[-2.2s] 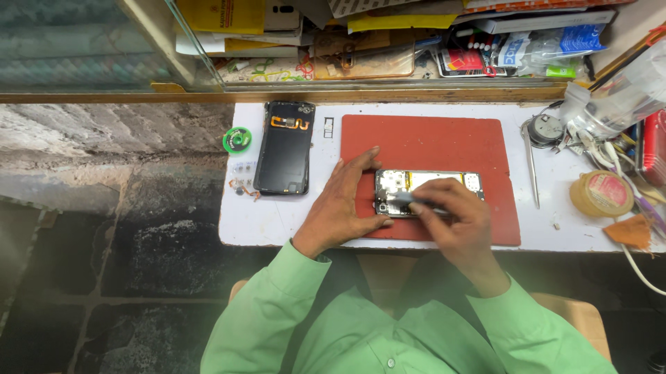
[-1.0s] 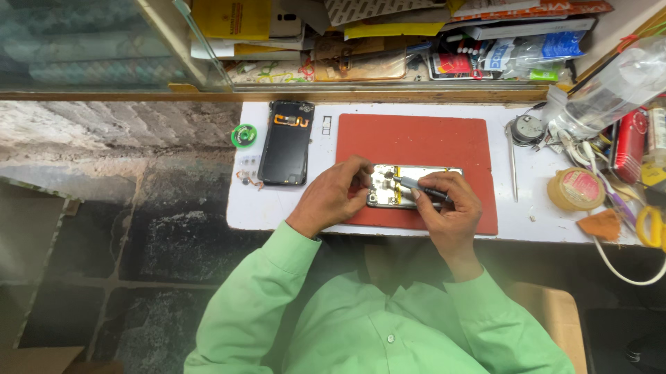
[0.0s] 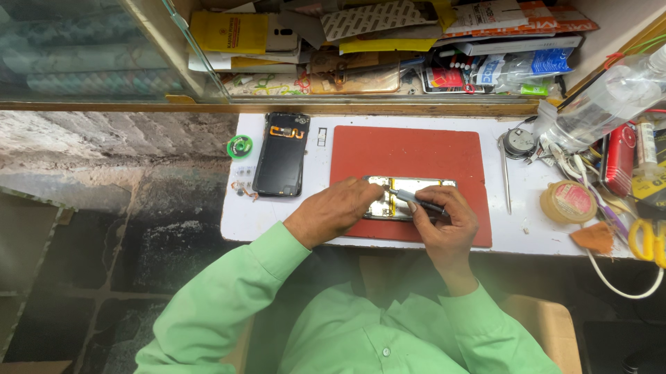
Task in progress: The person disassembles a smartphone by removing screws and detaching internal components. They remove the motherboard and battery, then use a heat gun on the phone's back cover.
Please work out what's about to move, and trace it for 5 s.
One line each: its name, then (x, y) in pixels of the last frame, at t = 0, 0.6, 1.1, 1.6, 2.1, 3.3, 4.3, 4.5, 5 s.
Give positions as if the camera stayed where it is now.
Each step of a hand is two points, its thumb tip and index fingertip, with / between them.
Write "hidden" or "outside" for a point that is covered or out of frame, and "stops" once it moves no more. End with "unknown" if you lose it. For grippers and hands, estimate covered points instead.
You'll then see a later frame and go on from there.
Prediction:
grey precision screwdriver: (416, 201) (416, 200) (399, 190) (396, 186) hidden hidden (392, 203) stops
left hand: (363, 205)/(377, 195) (363, 222)/(359, 182) (367, 222)/(358, 175) (367, 222)/(358, 176) (363, 221)/(353, 174) (365, 223)/(354, 172) (365, 222)/(354, 169) (365, 223)/(353, 169) (358, 221)/(354, 171)
right hand: (413, 205)/(417, 197) (415, 201)/(423, 174) (392, 189)/(395, 167) (385, 188)/(388, 165) (359, 183)/(366, 176) (377, 198)/(360, 188) (393, 208)/(397, 199) (396, 207)/(401, 197) (400, 211)/(395, 205)

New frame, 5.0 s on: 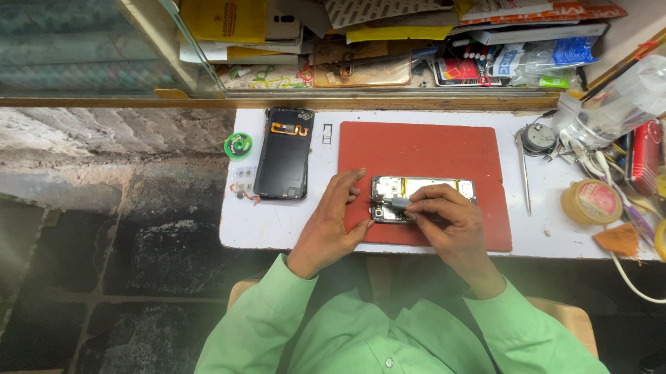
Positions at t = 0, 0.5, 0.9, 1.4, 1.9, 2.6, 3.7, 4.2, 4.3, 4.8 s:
grey precision screwdriver: (406, 205) (420, 201) (530, 196) (518, 189) (508, 188) stops
metal tweezers: (524, 175) (524, 175) (524, 175) (524, 175) (539, 186) (567, 184) (410, 240) (403, 241) (400, 242) (408, 236)
left hand: (369, 225)/(364, 172) (369, 224)/(364, 172) (382, 226)/(369, 171) (386, 230)/(375, 170) (386, 233)/(374, 166) (383, 226)/(372, 171) (380, 224)/(373, 183) stops
right hand: (413, 213)/(408, 207) (422, 211)/(419, 204) (523, 200)/(531, 194) (509, 192)/(522, 189) (526, 192)/(530, 184) (557, 181)/(564, 164) (404, 229)/(398, 224) (397, 229)/(393, 222) (398, 229)/(392, 222) (403, 226)/(397, 217)

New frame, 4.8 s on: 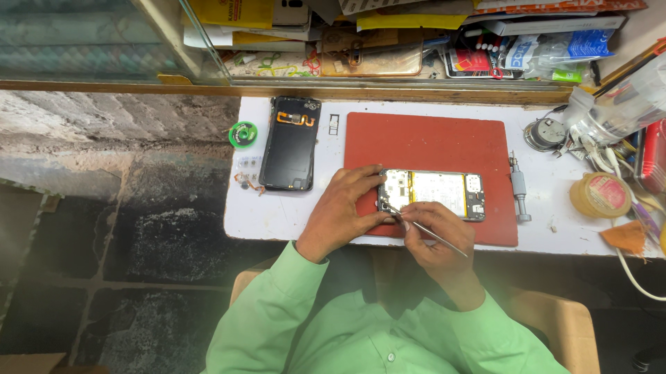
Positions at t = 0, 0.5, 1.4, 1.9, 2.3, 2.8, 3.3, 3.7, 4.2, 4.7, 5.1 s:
grey precision screwdriver: (518, 187) (518, 187) (518, 187) (518, 187) (518, 187) (521, 183) (413, 216) (473, 201) (530, 186) stops
metal tweezers: (427, 231) (422, 237) (413, 259) (511, 194) (551, 165) (553, 181) stops
left hand: (389, 219)/(383, 177) (387, 220)/(383, 178) (386, 218)/(383, 177) (378, 194)/(380, 183) (378, 192)/(380, 179) (369, 186)/(380, 178) (367, 185)/(377, 168) (379, 197)/(380, 169) (394, 224)/(382, 159) stops
right hand: (412, 222)/(407, 212) (406, 223)/(404, 215) (394, 231)/(394, 225) (528, 185)/(508, 197) (538, 177)/(555, 175) (511, 192)/(529, 175) (417, 225)/(418, 205) (472, 210)/(472, 189) (527, 196)/(539, 184) (427, 207)/(406, 184) (431, 199)/(409, 182)

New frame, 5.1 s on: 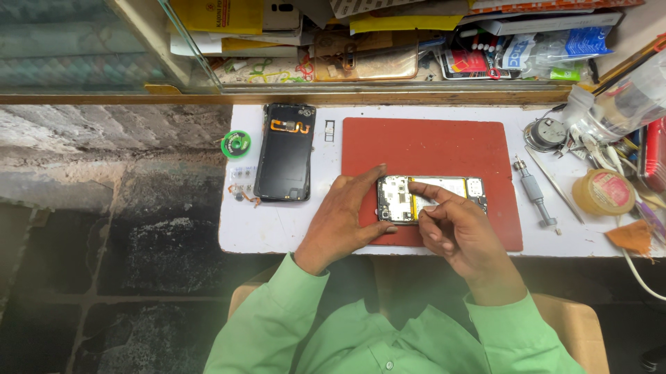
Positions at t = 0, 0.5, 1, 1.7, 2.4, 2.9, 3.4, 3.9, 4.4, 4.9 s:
metal motherboard cover plate: (394, 197) (395, 195) (391, 161) (352, 138) stops
left hand: (396, 233)/(381, 167) (395, 229)/(379, 158) (375, 204)/(361, 152) (384, 213)/(378, 176) (396, 235)/(389, 174) (396, 232)/(391, 174) (395, 231)/(388, 177) (395, 231)/(386, 174) (394, 229)/(388, 183) (396, 229)/(385, 176)
right hand: (433, 206)/(410, 189) (413, 200)/(411, 188) (400, 165)/(411, 142) (395, 141)/(397, 129) (452, 209)/(451, 200) (423, 180)/(421, 175) (419, 171)/(417, 169) (421, 171)/(419, 168) (419, 167)/(419, 167) (494, 215)/(489, 208)

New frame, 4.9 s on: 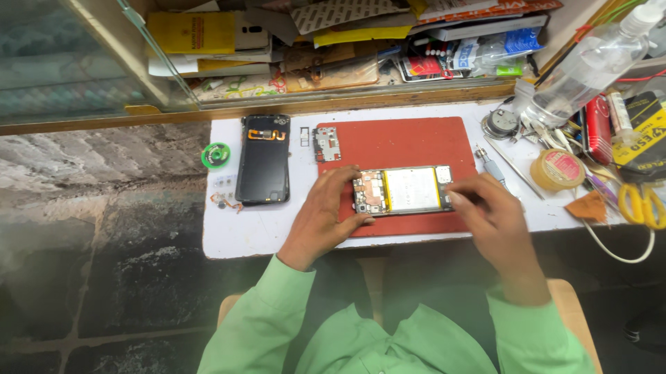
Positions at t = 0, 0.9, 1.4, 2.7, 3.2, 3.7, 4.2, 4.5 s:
right hand: (454, 197)/(449, 192) (531, 227)/(538, 216) (530, 225)/(529, 206) (391, 183)/(392, 174) (316, 111)/(316, 108) (313, 102)/(312, 97) (348, 98)/(348, 98) (421, 144)/(419, 138)

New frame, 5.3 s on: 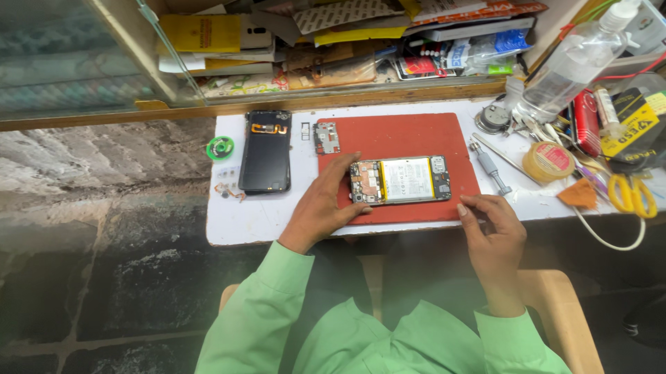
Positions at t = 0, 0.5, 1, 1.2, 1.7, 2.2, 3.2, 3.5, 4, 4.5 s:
right hand: (462, 207)/(464, 197) (551, 208)/(555, 198) (514, 225)/(514, 201) (514, 228)/(514, 213) (478, 194)/(472, 185) (416, 158)/(416, 151) (405, 156)/(403, 151) (402, 153)/(401, 151) (404, 151)/(403, 146) (430, 154)/(427, 152)

